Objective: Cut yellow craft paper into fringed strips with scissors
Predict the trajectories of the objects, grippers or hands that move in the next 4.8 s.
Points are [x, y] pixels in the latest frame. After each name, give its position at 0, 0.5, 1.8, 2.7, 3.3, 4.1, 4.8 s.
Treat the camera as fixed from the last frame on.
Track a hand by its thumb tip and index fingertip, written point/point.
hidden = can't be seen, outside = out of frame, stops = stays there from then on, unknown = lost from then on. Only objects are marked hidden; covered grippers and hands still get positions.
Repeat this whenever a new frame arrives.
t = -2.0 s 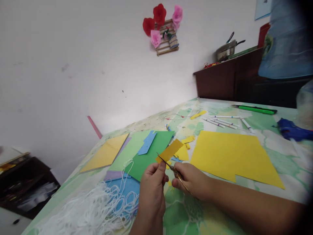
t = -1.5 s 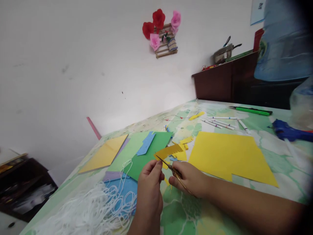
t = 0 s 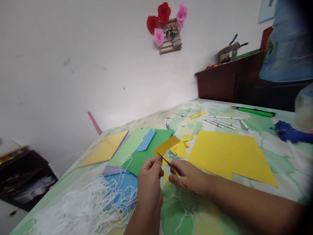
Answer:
yellow paper strip: [167, 146] [169, 148] [173, 148] [160, 156] [169, 161] [166, 149] [163, 153]

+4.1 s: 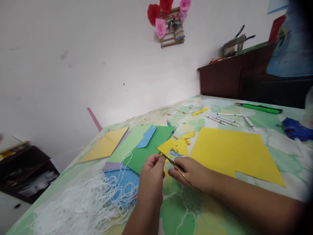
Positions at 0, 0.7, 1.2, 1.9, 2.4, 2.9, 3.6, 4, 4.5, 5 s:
gold-handled scissors: [174, 164] [174, 164] [174, 163] [174, 163] [190, 138] [179, 148] [185, 142] [180, 146] [180, 147] [198, 131]
yellow paper strip: [167, 146] [164, 150] [165, 144] [167, 142] [169, 159] [178, 173] [175, 167] [171, 158] [172, 161] [181, 141]
left hand: [165, 154]/[165, 161] [166, 156]/[167, 162] [166, 156]/[167, 161] [162, 156]/[164, 162] [159, 158]/[161, 159] [171, 166]/[171, 167] [174, 157]/[177, 159] [173, 156]/[174, 157] [174, 157]/[175, 159] [167, 155]/[167, 153]
right hand: [169, 172]/[178, 174] [169, 172]/[178, 174] [168, 171]/[179, 172] [169, 172]/[179, 170] [184, 139]/[181, 149] [175, 164]/[175, 161] [179, 157]/[180, 152] [175, 162]/[177, 157] [173, 159]/[177, 158] [189, 137]/[194, 141]

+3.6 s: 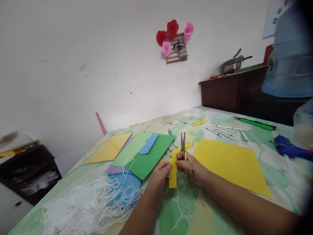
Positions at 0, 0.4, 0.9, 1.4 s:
gold-handled scissors: [183, 151] [179, 155] [179, 156] [195, 142]
yellow paper strip: [173, 173] [170, 165] [171, 168] [180, 150]
left hand: [172, 164]/[175, 166] [172, 163]/[173, 165] [173, 164]/[173, 166] [166, 161]/[167, 160]
right hand: [177, 164]/[178, 160] [173, 169]/[175, 165] [172, 166]/[176, 165] [187, 147]/[191, 151]

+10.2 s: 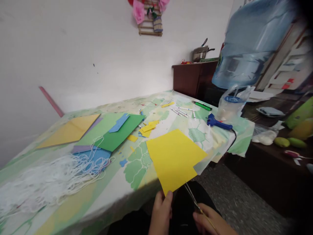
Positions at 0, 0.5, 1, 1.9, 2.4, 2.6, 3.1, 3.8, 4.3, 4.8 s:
gold-handled scissors: [197, 204] [193, 197] [190, 202] [188, 207] [187, 209] [187, 209] [199, 216] [175, 231] [164, 229] outside
large yellow paper sheet: [174, 157] [172, 157] [173, 160] [171, 163] [169, 164] [169, 164] [168, 164] [150, 177] [146, 186] [144, 192]
left hand: [170, 193]/[171, 200] [173, 180]/[172, 186] [176, 186]/[175, 193] [174, 192]/[174, 197] [172, 192]/[171, 198] [172, 192]/[172, 198] [164, 191]/[161, 193] [135, 209]/[137, 204] [133, 216]/[138, 216] [129, 222]/[133, 223]
right hand: [191, 214]/[196, 222] [187, 205]/[191, 211] [185, 211]/[187, 216] [181, 215]/[186, 223] [180, 218]/[184, 223] [179, 218]/[183, 223] [197, 231]/outside outside outside outside

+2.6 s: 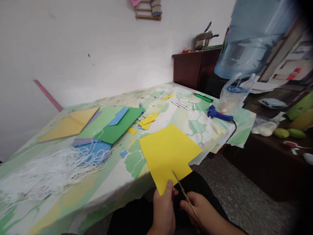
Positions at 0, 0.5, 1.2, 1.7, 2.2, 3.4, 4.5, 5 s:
gold-handled scissors: [185, 195] [196, 200] [174, 214] [164, 212] [159, 218] [158, 212] [149, 215] [147, 204]
large yellow paper sheet: [169, 154] [168, 154] [148, 168] [142, 179] [139, 186] [139, 185] [135, 188] [132, 181]
left hand: [171, 180]/[171, 185] [163, 179]/[161, 181] [136, 195]/[138, 191] [134, 201]/[139, 201] [131, 206]/[135, 207] [132, 207]/[136, 206] [131, 212]/[135, 214] [126, 203]/[130, 205]
right hand: [178, 202]/[181, 207] [194, 213]/[197, 220] [173, 233]/[178, 232] [160, 226]/[170, 231] [153, 233]/[165, 234] [155, 231]/[163, 229] [144, 232]/[155, 233] [140, 220]/[154, 217]

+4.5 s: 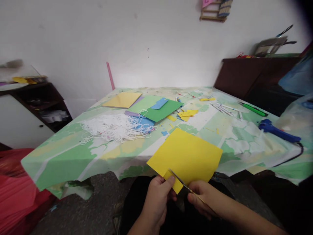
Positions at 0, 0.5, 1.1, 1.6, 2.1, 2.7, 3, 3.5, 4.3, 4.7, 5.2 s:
gold-handled scissors: [186, 187] [184, 179] [194, 137] [203, 129] [187, 107] [196, 110] [193, 110] [178, 118] [174, 118] stops
large yellow paper sheet: [187, 157] [185, 151] [181, 141] [194, 126] [208, 117] stops
small yellow paper rectangle: hidden [171, 171] [167, 152] [157, 125] [176, 116] [180, 116] [175, 114] [162, 109] [164, 111] stops
left hand: [176, 175]/[177, 179] [172, 167]/[173, 170] [165, 151]/[167, 152] [156, 123]/[156, 125] [176, 122]/[177, 121] [179, 113]/[178, 115] [180, 115]/[178, 117] [167, 107]/[163, 106] [171, 109]/[169, 111] stops
right hand: [186, 195]/[187, 205] [179, 186]/[187, 192] [190, 147]/[199, 145] [203, 137]/[207, 134] [178, 116]/[181, 115] [186, 108]/[188, 113] [183, 110]/[184, 114] [174, 118]/[178, 122] [169, 122]/[173, 124] stops

